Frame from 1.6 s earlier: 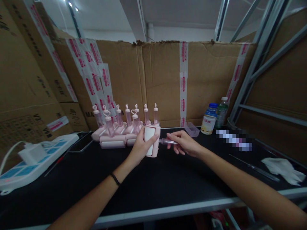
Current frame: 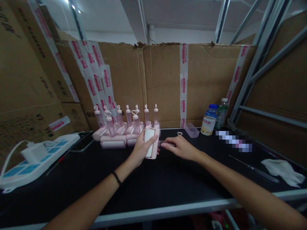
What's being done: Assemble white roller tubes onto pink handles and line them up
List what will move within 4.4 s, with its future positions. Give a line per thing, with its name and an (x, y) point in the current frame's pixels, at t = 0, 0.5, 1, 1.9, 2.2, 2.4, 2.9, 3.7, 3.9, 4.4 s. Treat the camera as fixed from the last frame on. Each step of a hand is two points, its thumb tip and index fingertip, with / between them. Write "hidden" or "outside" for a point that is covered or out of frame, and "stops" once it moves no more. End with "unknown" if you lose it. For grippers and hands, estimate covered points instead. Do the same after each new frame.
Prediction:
pink lint roller head with white roll: (151, 143) (151, 144) (151, 142) (157, 157) (156, 155) (154, 160) (148, 164) (142, 162) (142, 162) (140, 163)
translucent pink handle tube: (164, 144) (164, 145) (163, 144) (163, 136) (159, 134) (161, 135) (160, 137) (161, 143) (162, 142) (162, 145)
small pink cap with heart loop: (180, 135) (180, 135) (180, 135) (180, 135) (180, 135) (178, 137) (171, 138) (149, 147) (151, 147) (147, 152)
left hand: (159, 135)/(154, 133) (159, 136)/(154, 134) (159, 134)/(154, 131) (164, 144)/(161, 144) (160, 141)/(160, 139) (162, 143)/(160, 141) (161, 143)/(164, 138) (164, 146)/(164, 145) (164, 146)/(163, 146) (165, 147)/(163, 150)
right hand: (162, 145)/(166, 150) (161, 146)/(167, 152) (162, 144)/(165, 147) (172, 130)/(171, 124) (178, 134)/(177, 131) (179, 136)/(178, 135) (172, 134)/(175, 135) (165, 134)/(167, 137) (165, 135)/(167, 138) (167, 137)/(166, 139)

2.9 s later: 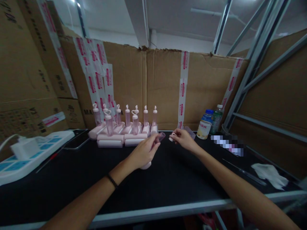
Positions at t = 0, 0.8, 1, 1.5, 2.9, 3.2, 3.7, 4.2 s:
pink lint roller head with white roll: (145, 164) (139, 162) (139, 161) (138, 163) (128, 168) (130, 148) (130, 146) (134, 147)
translucent pink handle tube: (159, 138) (160, 143) (160, 143) (160, 145) (156, 146) (159, 143) (155, 138) (161, 142)
small pink cap with heart loop: (172, 138) (160, 141) (161, 141) (158, 145) (150, 150) (155, 144) (160, 139) (163, 142)
left hand: (160, 144)/(162, 139) (162, 147)/(162, 146) (162, 146)/(161, 147) (163, 148)/(161, 150) (162, 149)/(160, 153) (160, 148)/(157, 146) (160, 144)/(157, 143) (163, 148)/(161, 145)
right hand: (170, 136)/(173, 137) (165, 135)/(165, 138) (165, 136)/(165, 139) (166, 137)/(165, 140) (163, 141)/(162, 142) (163, 136)/(164, 140) (165, 134)/(161, 137) (167, 135)/(157, 139)

